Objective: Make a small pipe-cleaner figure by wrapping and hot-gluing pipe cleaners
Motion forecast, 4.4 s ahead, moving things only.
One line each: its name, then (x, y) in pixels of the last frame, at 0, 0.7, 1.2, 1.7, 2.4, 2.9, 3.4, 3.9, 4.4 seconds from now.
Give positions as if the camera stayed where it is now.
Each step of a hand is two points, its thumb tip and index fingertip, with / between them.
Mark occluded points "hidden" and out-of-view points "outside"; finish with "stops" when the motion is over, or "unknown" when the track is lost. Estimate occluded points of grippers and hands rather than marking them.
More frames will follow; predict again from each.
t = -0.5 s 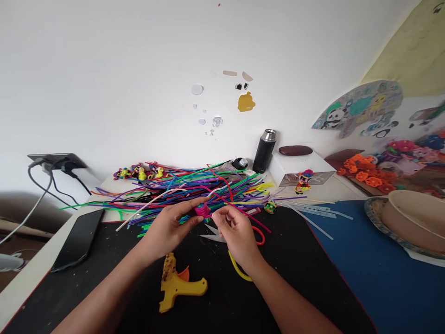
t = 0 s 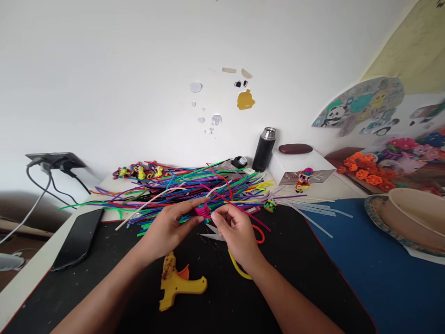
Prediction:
pink and teal pipe-cleaner figure: (204, 212) (204, 215) (205, 217) (205, 217) (206, 222) (211, 213) (214, 209) stops
left hand: (205, 216)/(210, 198) (205, 218)/(210, 204) (206, 220)/(211, 204) (208, 222)/(214, 206) (204, 226)/(213, 205) (210, 221)/(215, 193) (214, 218)/(215, 196) (215, 215)/(217, 196) (214, 214)/(218, 196)
right hand: (211, 212)/(214, 221) (213, 213)/(216, 222) (212, 212)/(215, 221) (211, 213)/(215, 221) (211, 221)/(204, 224) (214, 212)/(214, 217) (216, 209)/(217, 215) (214, 211)/(213, 215) (212, 212)/(211, 213)

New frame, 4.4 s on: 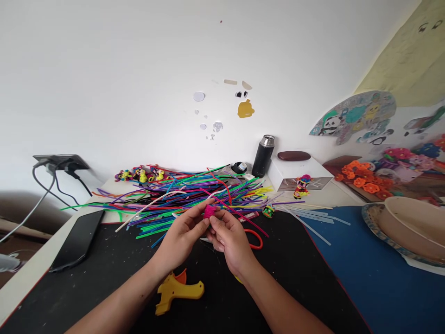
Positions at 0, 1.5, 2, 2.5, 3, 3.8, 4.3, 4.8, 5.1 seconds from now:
left hand: (213, 217)/(217, 200) (213, 218)/(218, 202) (216, 220)/(222, 207) (216, 223)/(221, 207) (214, 221)/(220, 204) (214, 220)/(219, 203) (213, 218)/(219, 203) (214, 221)/(219, 201) (214, 229)/(218, 202)
right hand: (211, 215)/(210, 217) (213, 212)/(214, 220) (216, 209)/(218, 223) (217, 211)/(215, 216) (224, 206)/(223, 228) (219, 209)/(221, 230) (214, 211)/(215, 225) stops

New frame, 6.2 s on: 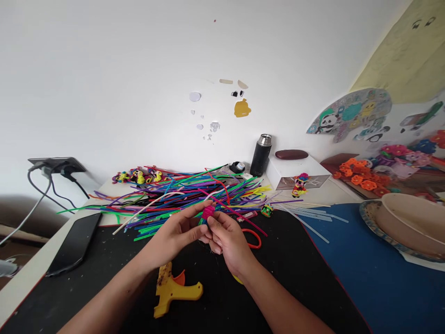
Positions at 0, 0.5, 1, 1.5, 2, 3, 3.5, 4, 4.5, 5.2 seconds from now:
left hand: (210, 227)/(215, 204) (205, 220)/(212, 206) (207, 220)/(211, 208) (208, 226)/(214, 206) (204, 237)/(213, 200) (206, 230)/(210, 204) (204, 231)/(212, 206) (208, 232)/(211, 207) (208, 232)/(212, 205) (210, 227)/(213, 200)
right hand: (208, 216)/(207, 224) (205, 218)/(204, 225) (205, 218)/(203, 224) (206, 218)/(205, 226) (206, 218)/(205, 226) (209, 215)/(211, 231) (209, 215)/(213, 232) (210, 215)/(216, 234) (209, 215)/(214, 233) (210, 214)/(207, 223)

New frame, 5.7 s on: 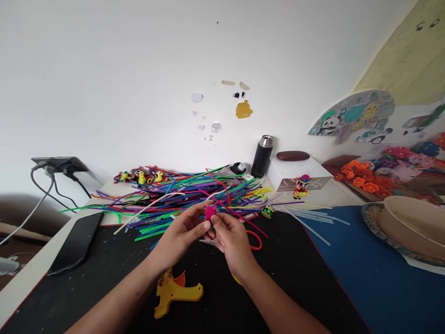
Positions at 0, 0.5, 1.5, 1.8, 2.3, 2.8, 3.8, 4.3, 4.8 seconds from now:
left hand: (211, 223)/(216, 202) (216, 230)/(216, 201) (209, 230)/(211, 207) (209, 228)/(209, 205) (214, 236)/(214, 212) (212, 234)/(212, 209) (211, 231)/(212, 206) (211, 233)/(211, 203) (206, 227)/(207, 202)
right hand: (212, 213)/(209, 221) (213, 213)/(209, 220) (210, 214)/(211, 228) (215, 210)/(218, 233) (216, 211)/(207, 228) (217, 211)/(212, 230) (214, 212)/(216, 234) (211, 215)/(214, 236) (210, 215)/(212, 234)

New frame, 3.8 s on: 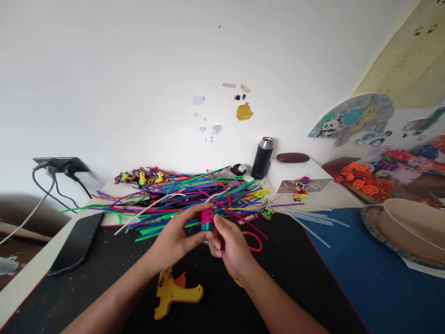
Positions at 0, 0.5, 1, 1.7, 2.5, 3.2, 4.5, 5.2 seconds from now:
pink and teal pipe-cleaner figure: (207, 220) (206, 220) (204, 217) (204, 217) (204, 217) (182, 197) (124, 179) (123, 179)
left hand: (212, 232)/(212, 207) (211, 234)/(212, 204) (207, 229)/(208, 203) (207, 229)/(207, 204) (207, 229)/(210, 203) (189, 205)/(186, 188) (119, 180)/(131, 169) (117, 184)/(130, 172)
right hand: (215, 213)/(216, 235) (211, 217)/(214, 237) (211, 217)/(212, 236) (210, 218)/(213, 240) (207, 218)/(212, 235) (215, 212)/(213, 229) (218, 202)/(221, 201) (209, 195)/(209, 196)

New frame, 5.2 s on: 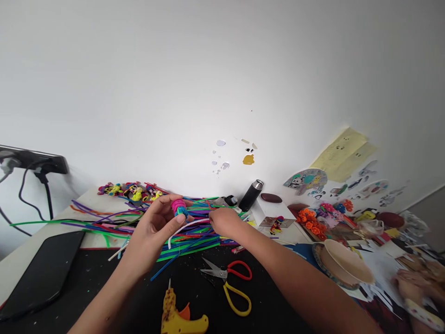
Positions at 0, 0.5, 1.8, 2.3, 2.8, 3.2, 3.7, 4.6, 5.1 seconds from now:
yellow hot glue gun: (178, 321) (178, 321) (178, 321) (178, 321) (178, 321) (178, 321) (175, 326) (224, 254) (234, 246)
pink and teal pipe-cleaner figure: (179, 208) (194, 217) hidden hidden hidden hidden hidden hidden hidden
long magenta pipe cleaner: hidden (213, 263) (238, 285) (235, 282) (233, 290) (212, 265) (198, 282) (207, 272) (218, 279)
short purple pipe cleaner: hidden (214, 262) (226, 251) stops
left hand: (182, 213)/(179, 200) (201, 221)/(198, 207) (226, 243)/(216, 248) (223, 238)/(213, 246) (223, 242)/(214, 249) (204, 231)/(196, 240) (197, 226)/(189, 232) (201, 229)/(192, 237) (222, 248)/(212, 258)
right hand: (214, 223)/(212, 224) (218, 269)/(221, 275) (222, 255)/(218, 267) (221, 259)/(213, 269) (218, 261)/(210, 274) (213, 271)/(203, 286) outside/(180, 308) (229, 254)/(211, 262) (234, 244)/(217, 248)

